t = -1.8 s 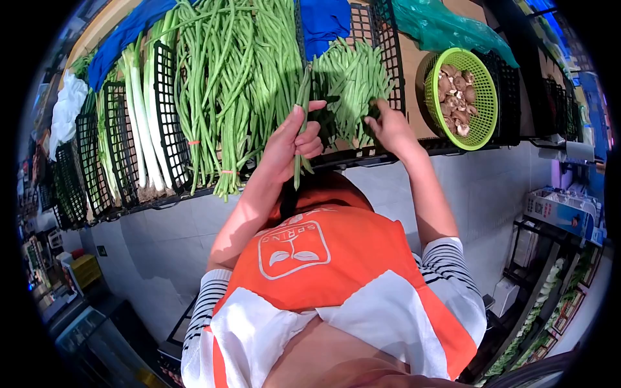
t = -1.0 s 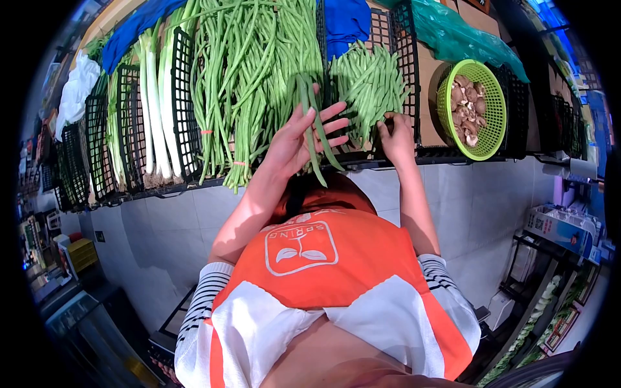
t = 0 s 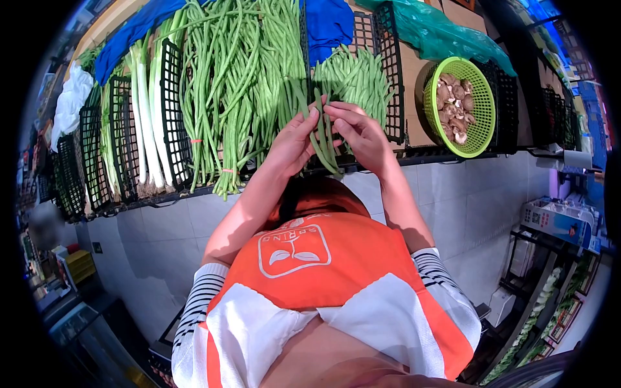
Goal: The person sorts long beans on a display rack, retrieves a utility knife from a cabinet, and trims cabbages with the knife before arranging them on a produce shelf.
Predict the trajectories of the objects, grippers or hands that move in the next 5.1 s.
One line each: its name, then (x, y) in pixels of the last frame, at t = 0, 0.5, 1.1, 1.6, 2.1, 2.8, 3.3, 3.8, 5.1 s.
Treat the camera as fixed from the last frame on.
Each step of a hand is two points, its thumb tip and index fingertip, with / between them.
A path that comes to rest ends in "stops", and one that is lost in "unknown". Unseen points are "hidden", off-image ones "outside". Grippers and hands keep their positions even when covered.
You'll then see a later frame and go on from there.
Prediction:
left hand: (311, 108)/(326, 99) (312, 111)/(324, 107) (329, 122)/(344, 128) (327, 126)/(332, 130) (338, 125)/(346, 121) (343, 103)/(323, 80) (344, 97)/(333, 82) (339, 100)/(330, 87) (291, 89)/(258, 64)
right hand: (337, 121)/(326, 110) (322, 119)/(328, 99) (341, 102)/(346, 84) (330, 115)/(335, 123) (364, 116)/(360, 108) (362, 113)/(375, 94) (328, 101)/(336, 81) (370, 94)/(373, 76) (352, 115)/(350, 114)

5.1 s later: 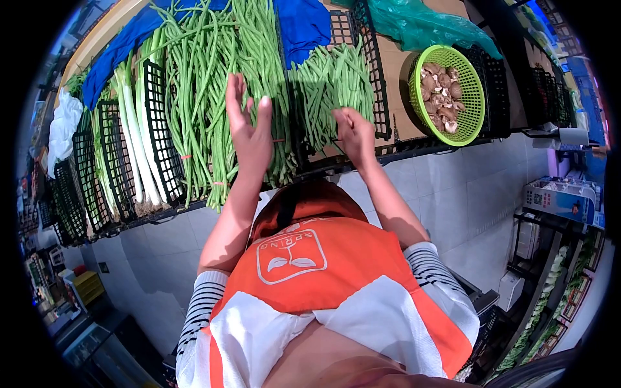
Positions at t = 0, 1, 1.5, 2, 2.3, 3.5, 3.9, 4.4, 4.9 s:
small green bean scrap: hidden hidden hidden hidden hidden (235, 97) (266, 128) (295, 121) (273, 115)
left hand: (266, 99)/(232, 78) (242, 170)/(227, 148) (248, 161)/(233, 140) (262, 125)/(247, 113) (259, 97)/(246, 91) (236, 100)/(243, 102) (269, 136)/(251, 111) (296, 130)/(293, 124) (272, 123)/(272, 118)
right hand: (334, 116)/(333, 115) (364, 59)/(370, 36) (340, 99)/(332, 96) (320, 127)/(312, 137) (310, 132)/(303, 142) (243, 96)/(239, 92) (280, 120)/(273, 118) (306, 120)/(304, 118) (278, 117)/(280, 112)

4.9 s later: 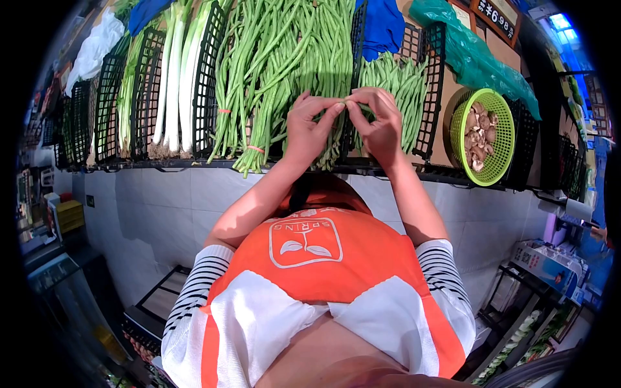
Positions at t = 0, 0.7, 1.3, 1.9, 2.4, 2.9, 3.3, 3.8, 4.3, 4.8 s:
banded bundle of long beans: (331, 66) (331, 66) (324, 63) (336, 72) (486, 235) hidden hidden hidden hidden hidden
small green bean scrap: (344, 100) (399, 120) (388, 127) (433, 202) (472, 274) (486, 308) (491, 323) (494, 328) (505, 341) (480, 340)
left hand: (340, 107)/(341, 102) (343, 104)/(334, 78) (336, 119)/(334, 66) (304, 109)/(310, 74) (474, 241)/(488, 227) (478, 309)/(486, 310) (507, 292)/(512, 293) (512, 302)/(515, 305) (506, 304)/(507, 304) (502, 275)/(501, 273)
right hand: (350, 104)/(355, 100) (402, 120)/(400, 118) (393, 128)/(390, 125) (438, 203)/(435, 201) (470, 294)/(471, 293) (450, 334)/(449, 334) (491, 324)/(490, 323) (494, 332)/(494, 331) (504, 343)/(504, 343) (478, 343)/(477, 342)

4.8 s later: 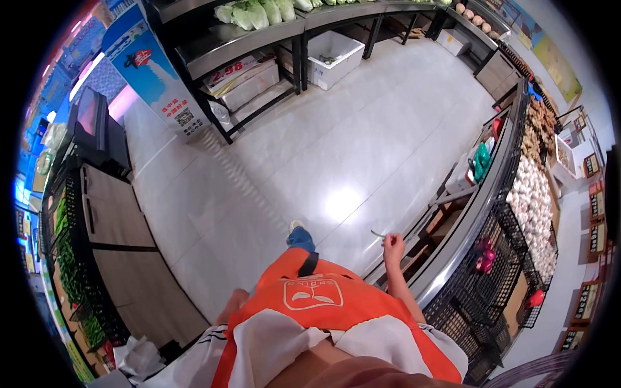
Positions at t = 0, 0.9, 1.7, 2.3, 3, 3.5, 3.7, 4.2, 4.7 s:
small green bean scrap: (378, 234) (353, 93) hidden hidden hidden hidden hidden hidden hidden
left hand: (249, 298)/(248, 298) (242, 206)/(244, 210) (267, 168)/(263, 174) (231, 226)/(233, 231) (174, 215)/(178, 219) (100, 207)/(104, 205) (92, 221)/(98, 219) (94, 226)/(95, 216) (96, 209)/(104, 215)
right hand: (386, 235)/(387, 237) (357, 93)/(355, 94) (301, 104)/(303, 109) (221, 138)/(221, 141) (180, 133)/(182, 132) (143, 142)/(146, 141) (142, 127)/(145, 126) (117, 146)/(121, 145) (100, 166)/(103, 165)

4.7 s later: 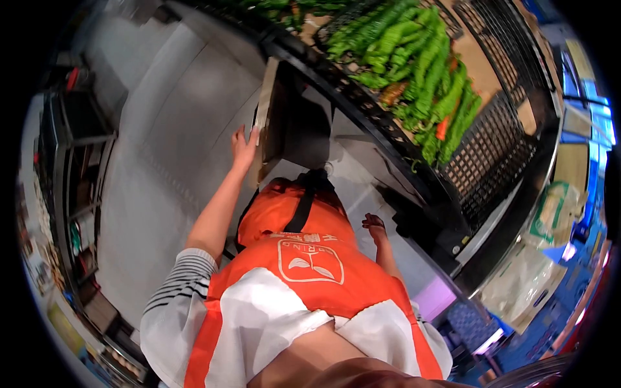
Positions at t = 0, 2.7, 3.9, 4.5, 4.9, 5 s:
wooden cabinet door with black handle: (269, 121) (232, 91) (282, 118) (301, 90) (296, 86) (296, 86)
red and black utility knife: hidden hidden (359, 192) (405, 184) (339, 143) (273, 137)
left hand: (255, 129)/(243, 125) (184, 90)/(183, 95) (280, 142)/(265, 129) (320, 104)/(327, 115) (310, 102)/(322, 115) (283, 109)/(281, 113)
right hand: (366, 214)/(364, 215) (317, 81)/(315, 81) (364, 208)/(357, 196) (408, 212)/(396, 192) (356, 162)/(334, 150) (289, 141)/(271, 142)

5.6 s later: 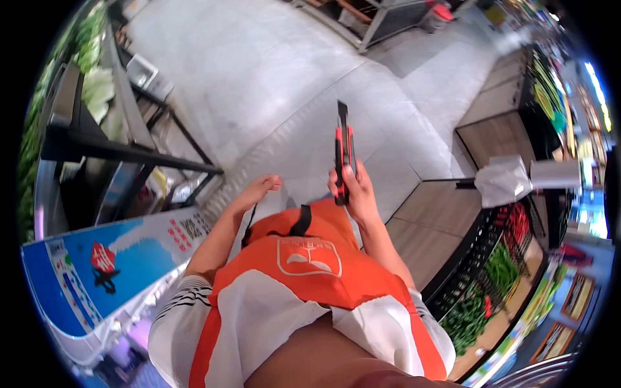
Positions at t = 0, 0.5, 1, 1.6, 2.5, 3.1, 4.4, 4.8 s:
red and black utility knife: (344, 155) (318, 32) (255, 3) outside outside (131, 5) (138, 23) (148, 51)
napa cabbage: hidden hidden (87, 79) (87, 79) (87, 79) (83, 81) (141, 11) (151, 23)
left hand: (276, 176)/(279, 177) (289, 79)/(287, 80) (256, 168)/(257, 179) (190, 17)/(192, 22) (110, 51)/(106, 52) (92, 76)/(92, 72) (140, 12)/(134, 16) (156, 20)/(149, 29)
right hand: (348, 166)/(340, 167) (323, 29)/(316, 42) outside/(254, 7) (287, 5)/(286, 9) outside (135, 1)/(134, 5) (140, 20)/(141, 21) (149, 47)/(147, 49)

